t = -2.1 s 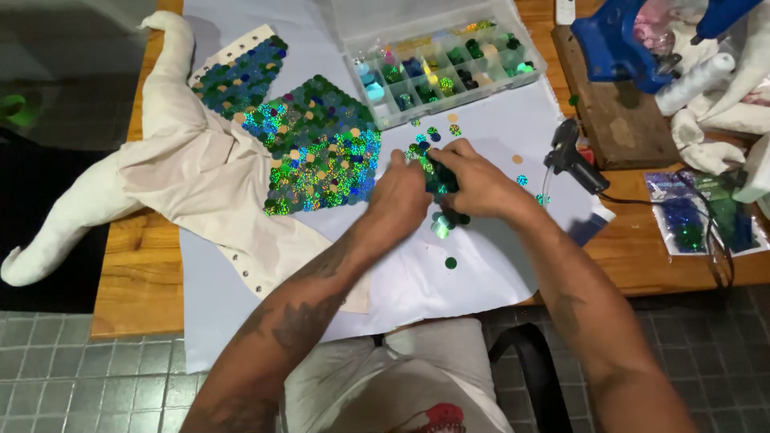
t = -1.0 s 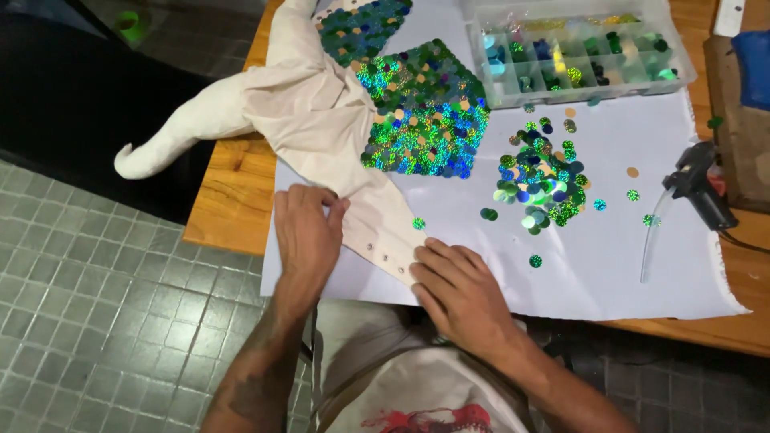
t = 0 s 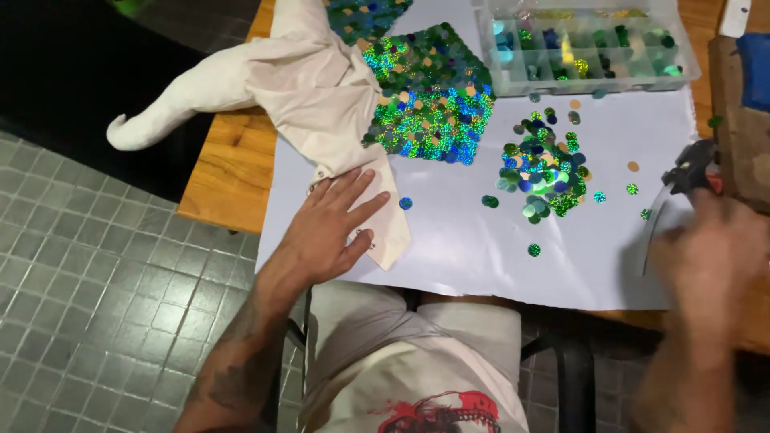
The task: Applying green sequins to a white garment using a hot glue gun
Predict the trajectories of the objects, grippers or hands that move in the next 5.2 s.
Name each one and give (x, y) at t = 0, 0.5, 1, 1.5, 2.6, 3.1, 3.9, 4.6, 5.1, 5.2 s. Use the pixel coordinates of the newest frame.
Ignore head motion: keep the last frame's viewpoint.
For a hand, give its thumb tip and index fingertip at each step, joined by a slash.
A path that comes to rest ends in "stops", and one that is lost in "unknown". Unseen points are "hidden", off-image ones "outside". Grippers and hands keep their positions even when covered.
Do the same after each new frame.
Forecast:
black hot glue gun: (691, 171) (685, 174) (687, 168) (625, 206) (562, 223) (720, 240) (426, 262) (269, 264) (359, 270) (360, 271)
left hand: (371, 233)/(388, 195) (390, 247)/(399, 208) (397, 247)/(398, 199) (393, 254)/(394, 223) (405, 248)/(399, 245) (619, 212)/(607, 210) (460, 306)/(468, 271) (290, 296)/(292, 271) (360, 308)/(368, 296) (356, 302)/(375, 282)
right hand: (683, 232)/(695, 203) (692, 224)/(708, 169) (676, 200)/(717, 169) (604, 230)/(587, 223) (550, 244)/(525, 230) (701, 254)/(676, 235) (429, 369)/(434, 286) (373, 370)/(363, 352) (353, 368)/(342, 353) (357, 373)/(344, 353)

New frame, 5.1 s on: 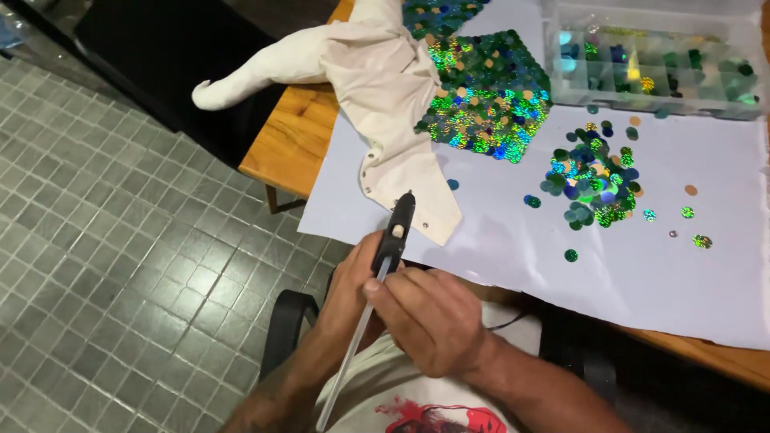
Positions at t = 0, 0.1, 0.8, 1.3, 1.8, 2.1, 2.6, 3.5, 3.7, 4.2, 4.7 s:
black hot glue gun: (396, 232) (396, 236) (372, 243) (361, 252) (366, 251) (381, 249) (371, 249) (394, 240) (392, 240) (403, 253) (414, 245)
green holographic sequin: hidden hidden hidden hidden hidden hidden hidden hidden hidden (497, 204) (461, 204)
left hand: (391, 264)/(400, 258) (388, 261)/(408, 249) (385, 266)/(389, 269) (376, 274)/(383, 277) (386, 272)/(388, 265) (398, 267)/(392, 261) (382, 271)/(387, 251) (400, 261)/(411, 251) (398, 263)/(411, 250) (398, 281)/(416, 266) (421, 264)/(420, 261)
right hand: (381, 302)/(374, 286) (384, 306)/(375, 287) (453, 196)/(442, 174) (471, 195)/(467, 195) (591, 170)/(603, 157) (598, 165)/(603, 160) (622, 158)/(614, 143) (623, 153)/(625, 149) (623, 148)/(625, 145) (502, 201)/(503, 205) (472, 203)/(468, 201)

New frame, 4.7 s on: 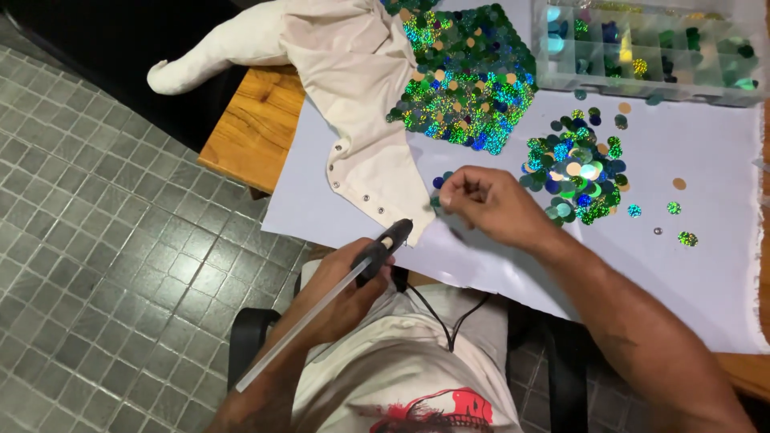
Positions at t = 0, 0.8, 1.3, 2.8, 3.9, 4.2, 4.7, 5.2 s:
green holographic sequin: (434, 201) (432, 209) (432, 209) (431, 216) (432, 212) (430, 213) (422, 223) (414, 227)
left hand: (388, 269)/(389, 265) (382, 267)/(386, 267) (384, 263)/(390, 263) (395, 270)/(387, 266) (402, 261)/(379, 281) (400, 258)/(374, 283) (394, 262)/(369, 278) (385, 263)/(363, 281)
right hand: (446, 201)/(441, 198) (438, 205)/(438, 208) (439, 204)/(438, 208) (447, 212)/(440, 211) (447, 208)/(441, 210) (448, 210)/(443, 211) (432, 219)/(429, 220) (424, 222)/(425, 224)

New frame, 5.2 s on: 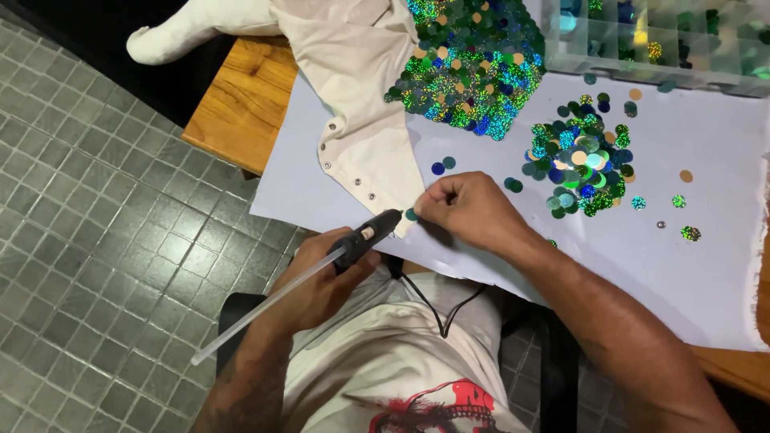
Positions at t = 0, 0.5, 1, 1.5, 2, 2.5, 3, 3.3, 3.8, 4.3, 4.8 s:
black hot glue gun: (366, 237) (351, 232) (342, 225) (357, 226) (354, 223) (360, 224) (373, 229) (380, 229) (391, 231) (392, 229) (385, 235)
dark blue sequin: (438, 168) (438, 168) (438, 168) (438, 168) (438, 168) (437, 173) (432, 198) (433, 196) (434, 202) (436, 205) (433, 211)
left hand: (379, 252)/(356, 269) (367, 246)/(343, 268) (358, 242)/(336, 265) (372, 241)/(346, 262) (370, 240)/(348, 259) (374, 241)/(351, 262) (385, 251)/(369, 255) (390, 252)/(378, 246) (406, 248)/(382, 256) (403, 243)/(379, 256) (397, 251)/(373, 258)
right hand: (421, 209)/(422, 211) (422, 212)/(429, 210) (427, 225)/(413, 219) (424, 228)/(411, 222) (445, 188)/(442, 179) (438, 175)/(442, 166) (438, 198)/(436, 195) (441, 194)/(437, 193) (441, 198)/(437, 198) (439, 202)/(437, 202) (438, 208)/(434, 207)

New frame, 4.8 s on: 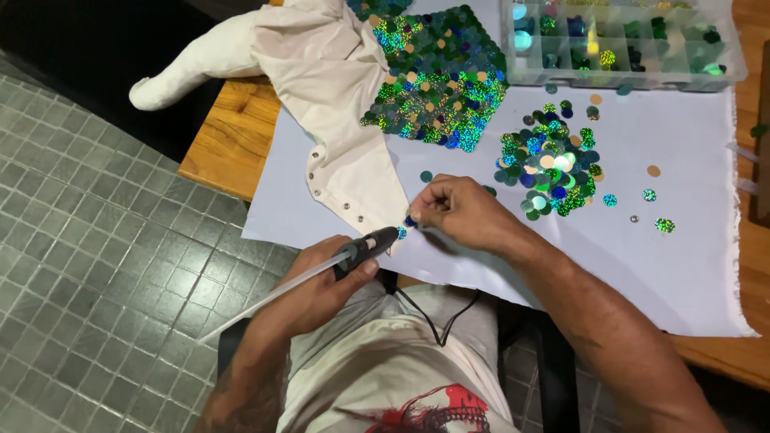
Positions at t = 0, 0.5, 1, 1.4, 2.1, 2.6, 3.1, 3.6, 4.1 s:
black hot glue gun: (366, 248) (360, 249) (355, 247) (355, 248) (359, 231) (361, 233) (364, 239) stops
teal sequin: (426, 177) (426, 177) (426, 177) (426, 177) (426, 177) (426, 177) (426, 177) (417, 183) (427, 228)
left hand: (378, 262)/(357, 271) (373, 266)/(354, 273) (369, 262)/(351, 268) (366, 265)/(347, 272) (373, 247)/(365, 240) (377, 249)/(367, 239) (375, 258)/(369, 237) (375, 262)/(369, 257) (373, 268)/(365, 261)
right hand: (416, 219)/(413, 218) (408, 223)/(412, 220) (408, 227)/(412, 218) (409, 228)/(412, 218) (401, 232)/(414, 224) (399, 236)/(413, 230) (458, 164)/(446, 167) (429, 194)/(428, 184) (462, 225)/(450, 223)

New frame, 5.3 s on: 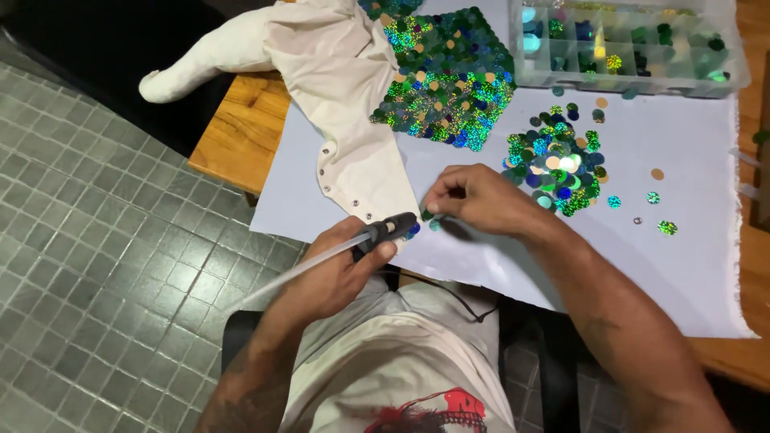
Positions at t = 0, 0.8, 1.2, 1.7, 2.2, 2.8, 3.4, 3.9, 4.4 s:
black hot glue gun: (384, 232) (386, 230) (389, 230) (381, 236) (377, 233) (374, 233) (332, 208) (345, 235) (363, 235)
left hand: (391, 246)/(372, 248) (394, 237)/(369, 246) (398, 242)/(370, 248) (391, 248)/(373, 246) (390, 245)/(371, 241) (384, 246)/(366, 252) (339, 218)/(330, 227) (347, 244)/(351, 244) (367, 251)/(356, 257)
right hand: (430, 209)/(429, 210) (431, 211)/(431, 211) (430, 210)/(429, 210) (422, 219)/(424, 216) (419, 219)/(425, 217) (420, 219)/(424, 212) (454, 180)/(445, 196) (436, 252)/(435, 237) (441, 275)/(439, 269)

